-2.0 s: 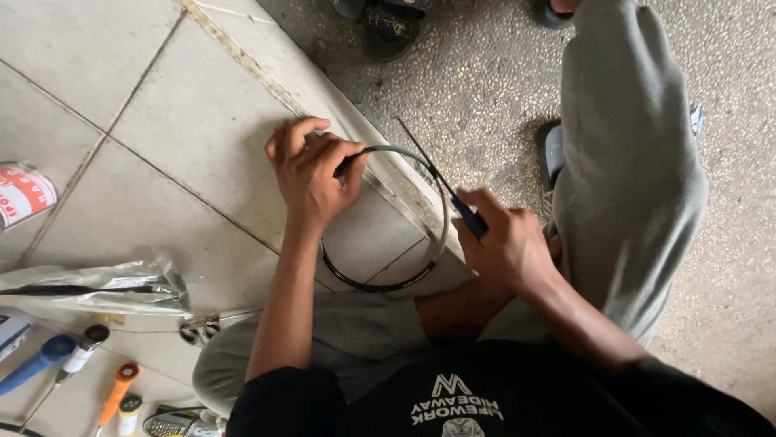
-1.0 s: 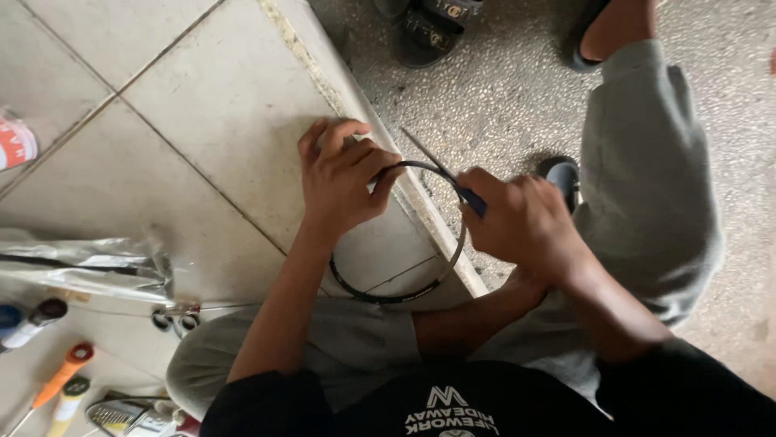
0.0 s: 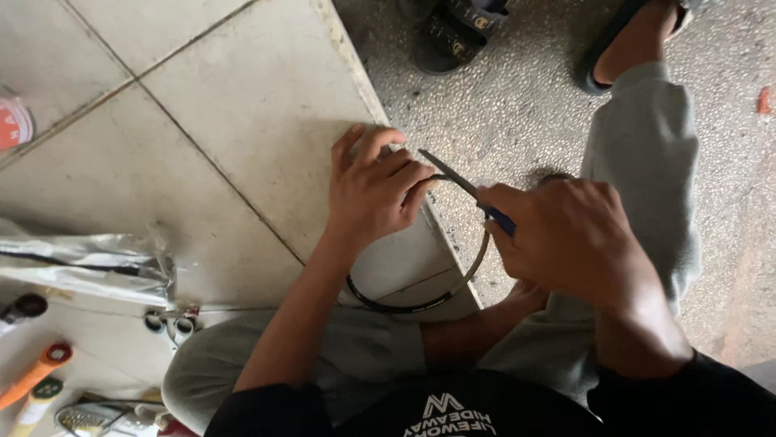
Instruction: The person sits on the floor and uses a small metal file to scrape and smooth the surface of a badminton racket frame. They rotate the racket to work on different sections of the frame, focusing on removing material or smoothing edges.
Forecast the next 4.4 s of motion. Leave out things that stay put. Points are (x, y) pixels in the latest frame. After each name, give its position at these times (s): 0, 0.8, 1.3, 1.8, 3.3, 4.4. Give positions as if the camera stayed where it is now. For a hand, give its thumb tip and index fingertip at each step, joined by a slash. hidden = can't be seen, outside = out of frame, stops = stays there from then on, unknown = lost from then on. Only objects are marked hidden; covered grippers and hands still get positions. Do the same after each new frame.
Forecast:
metal file with blue handle: (468, 189) (484, 197) (475, 189) (476, 189) (488, 216) (490, 216)
right hand: (489, 223)/(492, 206) (505, 234)/(503, 211) (493, 226)/(492, 201) (490, 230)/(488, 204) (494, 265)/(498, 236) (493, 257)/(498, 231)

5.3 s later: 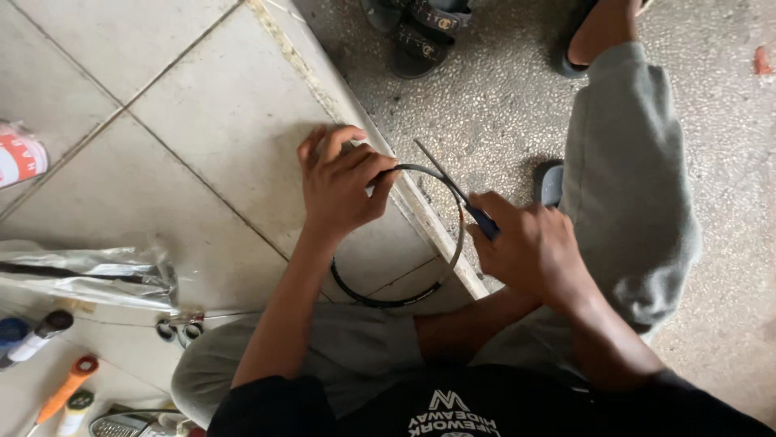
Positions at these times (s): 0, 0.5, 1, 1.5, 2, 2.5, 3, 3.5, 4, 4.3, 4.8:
metal file with blue handle: (458, 192) (454, 188) (438, 175) (425, 170) (418, 166) (440, 176) (456, 194) (461, 203) (458, 202) (460, 203) (551, 154)
left hand: (394, 167)/(391, 170) (391, 165)/(391, 173) (395, 164)/(392, 169) (395, 165)/(390, 170) (398, 167)/(391, 170) (396, 167)/(394, 172) (396, 168)/(393, 170) (400, 169)/(392, 169) (403, 171)/(392, 168) (402, 167)/(391, 168) (426, 213)/(422, 192)
right hand: (477, 228)/(475, 203) (476, 224)/(476, 202) (456, 208)/(455, 187) (440, 193)/(445, 177) (441, 196)/(436, 175) (462, 212)/(464, 190) (472, 238)/(469, 208) (479, 247)/(474, 216) (469, 249)/(468, 218) (467, 249)/(469, 218) (554, 188)/(560, 168)

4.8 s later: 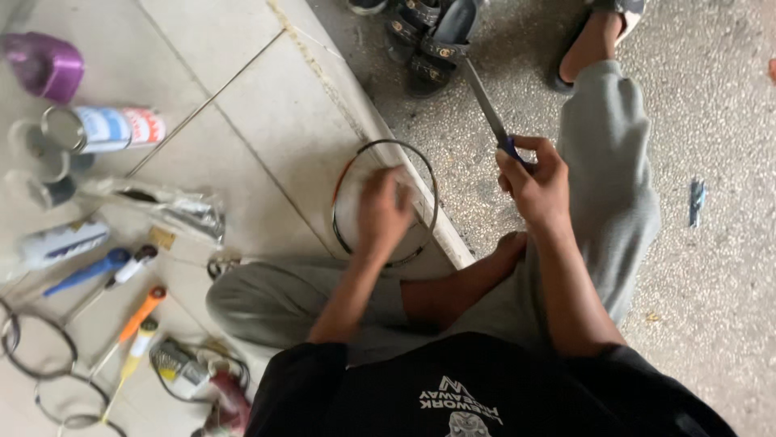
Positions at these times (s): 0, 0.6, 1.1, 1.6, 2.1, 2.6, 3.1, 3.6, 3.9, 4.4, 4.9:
black, white and orange unstrung badminton racket: (386, 203) (339, 176) (305, 163) (214, 128) (255, 102) (215, 94) (219, 86) (221, 87) (215, 86) (205, 83) (234, 102)
metal file with blue handle: (497, 125) (493, 90) (440, 44) (354, 48) (387, 39) (411, 151) (343, 121) (383, 144) (365, 122) (380, 139) (341, 111)
left hand: (411, 184)/(406, 165) (384, 170)/(385, 148) (380, 219)/(397, 198) (135, 142)/(146, 108) (218, 86)/(226, 73) (169, 79)/(173, 68) (170, 64)/(165, 106) (167, 62)/(162, 105) (169, 57)/(157, 102) (173, 62)/(186, 57) (237, 96)/(237, 79)
right hand: (500, 151)/(509, 139) (496, 122)/(481, 117) (404, 100)/(403, 87) (325, 95)/(350, 92) (359, 84)/(377, 84) (435, 171)/(423, 143) (377, 143)/(355, 126) (411, 160)/(389, 147) (397, 144)/(375, 127) (408, 154)/(388, 140) (375, 134)/(351, 117)

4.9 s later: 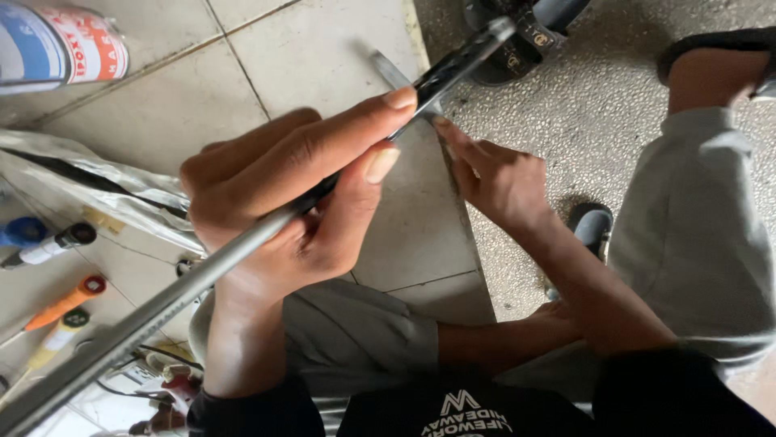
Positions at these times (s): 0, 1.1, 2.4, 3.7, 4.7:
black, white and orange unstrung badminton racket: (370, 148) (414, 177) (400, 141) (402, 153) (451, 121)
metal file with blue handle: (422, 103) (470, 151) (439, 169) (434, 167) (444, 135)
left hand: (376, 134)/(392, 107) (373, 220)/(395, 220) (370, 167)/(394, 111) (393, 169)/(420, 116) (432, 137)/(460, 77)
right hand: (458, 146)/(439, 119) (492, 188)/(486, 165) (462, 205)/(458, 181) (469, 209)/(451, 179) (480, 174)/(468, 143)

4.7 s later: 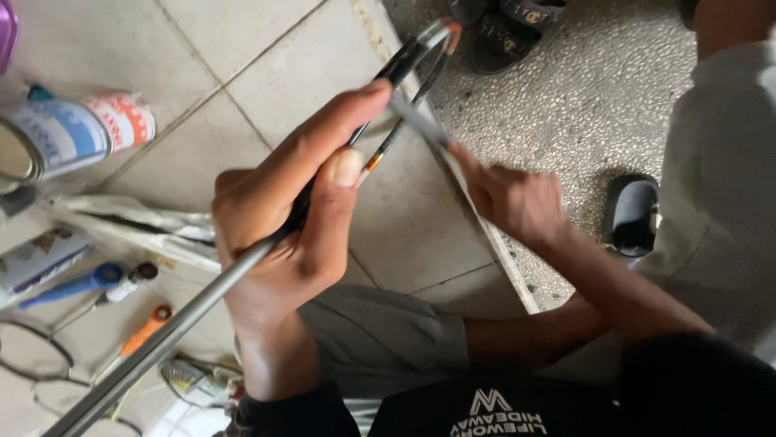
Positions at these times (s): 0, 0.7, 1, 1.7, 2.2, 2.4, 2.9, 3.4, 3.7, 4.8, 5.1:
black, white and orange unstrung badminton racket: (364, 136) (373, 142) (389, 148) (400, 178) (414, 214) (413, 205) (415, 220) (436, 221) stops
metal file with blue handle: (436, 136) (449, 141) (444, 136) (421, 147) (420, 135) (429, 147) (465, 155) (421, 107) (437, 110) (419, 111) (415, 118)
left hand: (346, 154)/(366, 96) (364, 161)/(387, 102) (384, 168)/(403, 109) (395, 225)/(416, 181) (434, 311)/(477, 276) (452, 306)/(492, 265) (461, 308)/(505, 265) (482, 337)/(534, 289) (469, 338)/(524, 294) (475, 342)/(525, 295) (478, 344)/(528, 294)
right hand: (480, 167)/(459, 139) (485, 173)/(467, 145) (475, 169)/(458, 134) (459, 191)/(443, 159) (450, 178)/(440, 138) (466, 189)/(441, 157) (502, 195)/(486, 172) (453, 145)/(440, 115) (470, 154)/(454, 127) (459, 156)/(438, 127) (454, 161)/(435, 131)

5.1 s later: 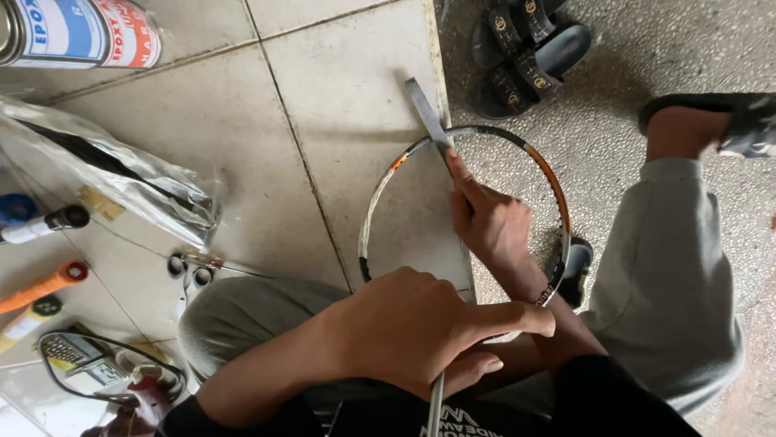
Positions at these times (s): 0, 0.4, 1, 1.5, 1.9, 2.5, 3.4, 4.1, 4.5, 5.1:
black, white and orange unstrung badminton racket: (461, 235) (462, 234) (461, 237) (464, 236) (462, 238) (462, 237) (465, 231) (481, 178) (467, 156) (455, 142)
metal file with blue handle: (439, 136) (432, 146) (433, 131) (444, 187) (451, 164) (456, 178) (442, 154) (438, 122) (434, 161) (429, 138)
left hand: (488, 364)/(543, 323) (488, 370)/(545, 323) (487, 371)/(542, 325) (492, 374)/(550, 325) (495, 374)/(543, 320) (495, 376)/(551, 321) (504, 398)/(547, 310) (483, 200)/(522, 151) (473, 178)/(508, 137) (461, 155)/(506, 118)
right hand: (462, 186)/(455, 154) (458, 200)/(448, 164) (457, 184)/(448, 150) (462, 234)/(454, 201) (468, 212)/(466, 177) (465, 227)/(467, 193) (463, 210)/(459, 175) (459, 179)/(453, 160) (456, 205)/(444, 163) (457, 185)/(443, 150)

